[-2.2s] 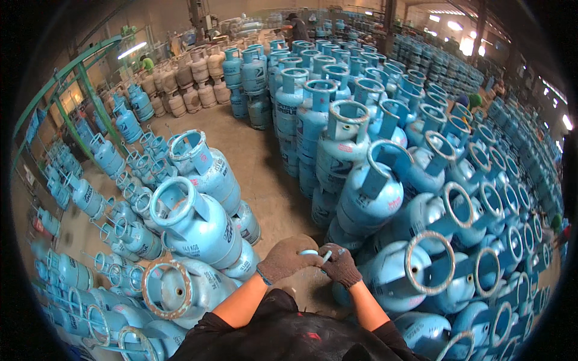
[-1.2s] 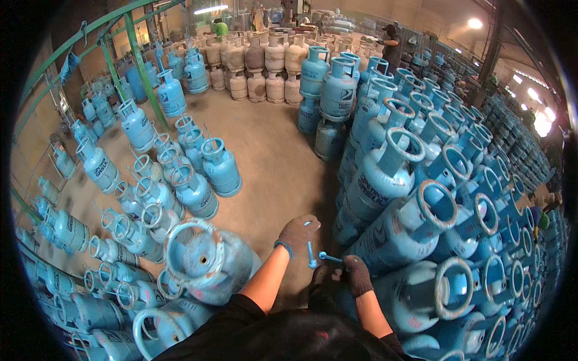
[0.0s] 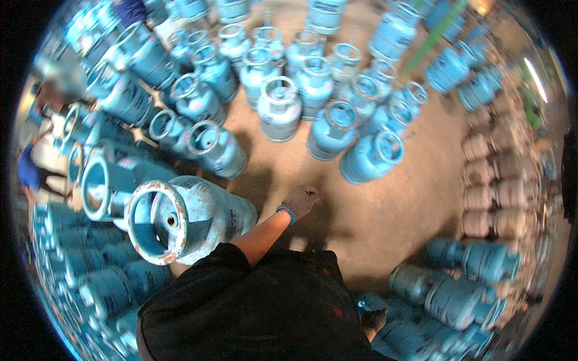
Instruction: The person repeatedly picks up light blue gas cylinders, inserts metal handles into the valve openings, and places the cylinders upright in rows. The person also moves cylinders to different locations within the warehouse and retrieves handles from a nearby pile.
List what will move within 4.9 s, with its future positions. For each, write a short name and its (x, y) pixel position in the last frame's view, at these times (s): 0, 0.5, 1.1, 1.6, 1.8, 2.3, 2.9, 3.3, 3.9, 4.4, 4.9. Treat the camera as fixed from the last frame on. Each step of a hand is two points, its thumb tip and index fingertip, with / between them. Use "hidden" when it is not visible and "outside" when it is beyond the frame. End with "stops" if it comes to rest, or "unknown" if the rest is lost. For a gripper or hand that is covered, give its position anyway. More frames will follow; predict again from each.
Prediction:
light blue metal rod handle: hidden (266, 161) (165, 129) (189, 151) (174, 147) (154, 156) (154, 158) stops
light blue metal rod handle: (364, 306) (388, 201) (268, 103) (208, 129) (204, 129) (201, 133) (196, 138) hidden hidden hidden hidden
left hand: (315, 201)/(313, 197) (259, 165)/(260, 161) (163, 163)/(161, 156) (196, 167)/(196, 168) (185, 161)/(182, 159) (159, 171)/(156, 169) (164, 175)/(158, 170) (163, 170)/(158, 166) (161, 167)/(156, 163) (164, 169)/(159, 166) (164, 171)/(159, 167)
right hand: (373, 306)/(373, 312) (388, 205)/(390, 214) (293, 106)/(290, 105) (219, 126)/(221, 125) (216, 120)/(218, 119) (195, 136)/(199, 133) (200, 135)/(201, 132) (195, 137)/(198, 133) (200, 135)/(200, 133) (198, 133)/(198, 133) (196, 139)/(197, 137)

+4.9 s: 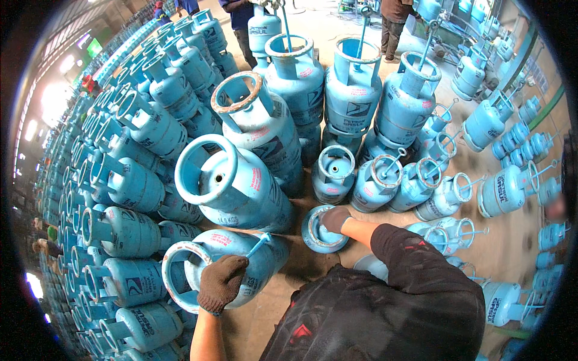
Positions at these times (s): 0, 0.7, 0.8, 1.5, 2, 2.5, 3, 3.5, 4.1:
light blue metal rod handle: (253, 250) (252, 250) (254, 248) (261, 262) (261, 267) (256, 258) (276, 242) (332, 156) (335, 159)
light blue metal rod handle: hidden hidden hidden (351, 266) (351, 277) (400, 235) (395, 228) (393, 224) (387, 231)
light blue gas cylinder: (323, 229) (324, 229) (324, 230) (337, 244) (350, 250) (377, 234) (374, 228) stops
left hand: (242, 273)/(246, 263) (241, 272)/(243, 263) (238, 273)/(240, 262) (239, 268)/(242, 262) (240, 266)/(244, 259) (231, 266)/(232, 259) (255, 243)/(254, 240) (320, 151)/(319, 150) (328, 158)/(333, 159)
right hand: (325, 222)/(328, 219) (325, 231)/(326, 229) (322, 232)/(322, 230) (353, 277)/(355, 276) (344, 284)/(345, 284) (408, 226)/(408, 227) (392, 232)/(395, 226) (392, 236)/(395, 232) (393, 245)/(394, 242)

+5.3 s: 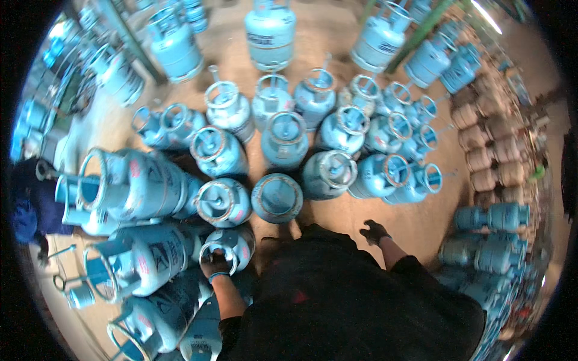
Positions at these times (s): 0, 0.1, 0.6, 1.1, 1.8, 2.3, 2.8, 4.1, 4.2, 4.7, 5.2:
light blue metal rod handle: (217, 256) (218, 259) (217, 263) (216, 264) (215, 263) (217, 260) (213, 263) (216, 265) (229, 264) (294, 268) (332, 268)
light blue gas cylinder: (228, 250) (228, 249) (226, 251) (227, 251) (226, 251) (226, 251) (228, 250) (230, 251) (235, 254) (271, 255) (313, 256)
left hand: (211, 250)/(213, 251) (215, 256)/(211, 258) (226, 273)/(216, 264) (216, 275)/(212, 266) (213, 273)/(210, 264) (223, 267)/(219, 256) (217, 274)/(209, 264) (219, 280)/(219, 272) (240, 277)/(238, 273) (316, 267)/(311, 270) (343, 275)/(341, 270)
right hand: (360, 231)/(365, 224) (357, 229)/(362, 222) (365, 227)/(366, 223) (366, 213)/(367, 207) (369, 215)/(371, 211) (370, 226)/(373, 219) (364, 229)/(367, 227) (379, 235)/(382, 231) (381, 225)/(383, 222) (411, 203)/(409, 200) (445, 244)/(445, 242)

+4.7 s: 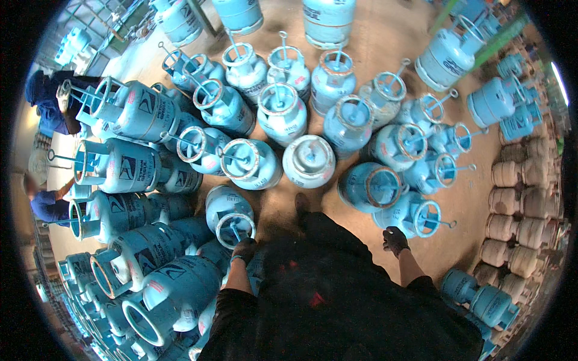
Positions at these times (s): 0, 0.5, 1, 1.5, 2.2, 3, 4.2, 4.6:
light blue metal rod handle: (237, 235) (269, 253) (338, 288) (376, 304) (402, 313) (425, 307) (473, 263) (482, 234)
light blue gas cylinder: (229, 215) (266, 237) (332, 265) (378, 285) (400, 285) (427, 284) (467, 252) (474, 229)
left hand: (256, 245)/(253, 246) (276, 267)/(278, 262) (347, 302)/(343, 302) (367, 330)/(365, 320) (361, 303)/(358, 296) (405, 282)/(403, 275) (447, 250)/(443, 245) (418, 267)/(412, 262)
right hand: (382, 232)/(385, 229) (406, 299)/(409, 297) (423, 294)/(425, 287) (355, 316)/(354, 309) (407, 320)/(404, 318) (425, 314)/(423, 314) (474, 268)/(474, 269) (483, 234)/(482, 234)

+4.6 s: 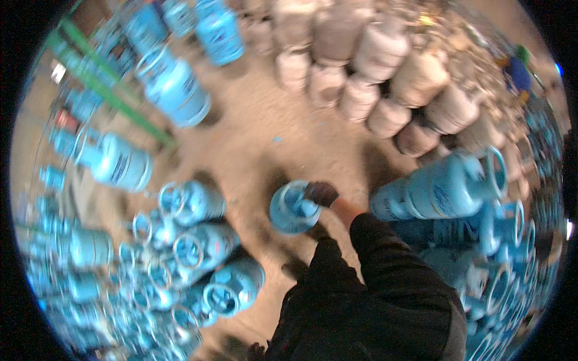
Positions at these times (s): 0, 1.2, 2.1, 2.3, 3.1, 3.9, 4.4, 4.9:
light blue metal rod handle: (305, 197) (236, 122) (199, 148) (197, 149) hidden hidden hidden hidden
light blue gas cylinder: (294, 207) (229, 154) (207, 165) (208, 164) (203, 172) hidden hidden hidden
left hand: (259, 334)/(257, 331) (289, 311)/(283, 309) (326, 198)/(324, 203) (314, 199)/(314, 206) (328, 221)/(330, 226) (350, 299)/(351, 301) (353, 319)/(352, 316) outside
right hand: (304, 198)/(308, 194) (234, 107)/(239, 102) (198, 144)/(197, 139) (198, 143)/(194, 140) (190, 165)/(184, 160) (227, 271)/(224, 277) outside outside

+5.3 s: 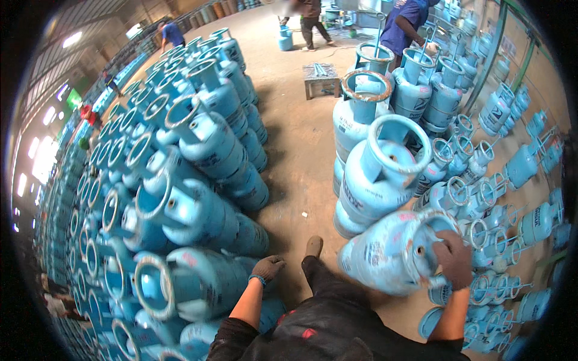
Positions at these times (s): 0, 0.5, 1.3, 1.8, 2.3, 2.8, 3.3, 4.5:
bunch of light blue metal handles: (320, 70) (320, 70) (320, 70) (320, 70) (320, 70) (319, 78) (323, 75) (269, 72)
left hand: (283, 264)/(280, 262) (256, 201)/(257, 202) (258, 117)/(260, 120) (257, 115)/(257, 118) (259, 93)/(259, 95) (286, 71)/(285, 72) (298, 64)/(296, 66) (265, 76)/(254, 71)
right hand: (435, 249)/(438, 244) (355, 141)/(359, 133) (330, 106)/(333, 106) (320, 55)/(324, 58) (317, 52)/(320, 56) (314, 74)/(319, 72) (319, 70)/(321, 71) (267, 67)/(263, 66)

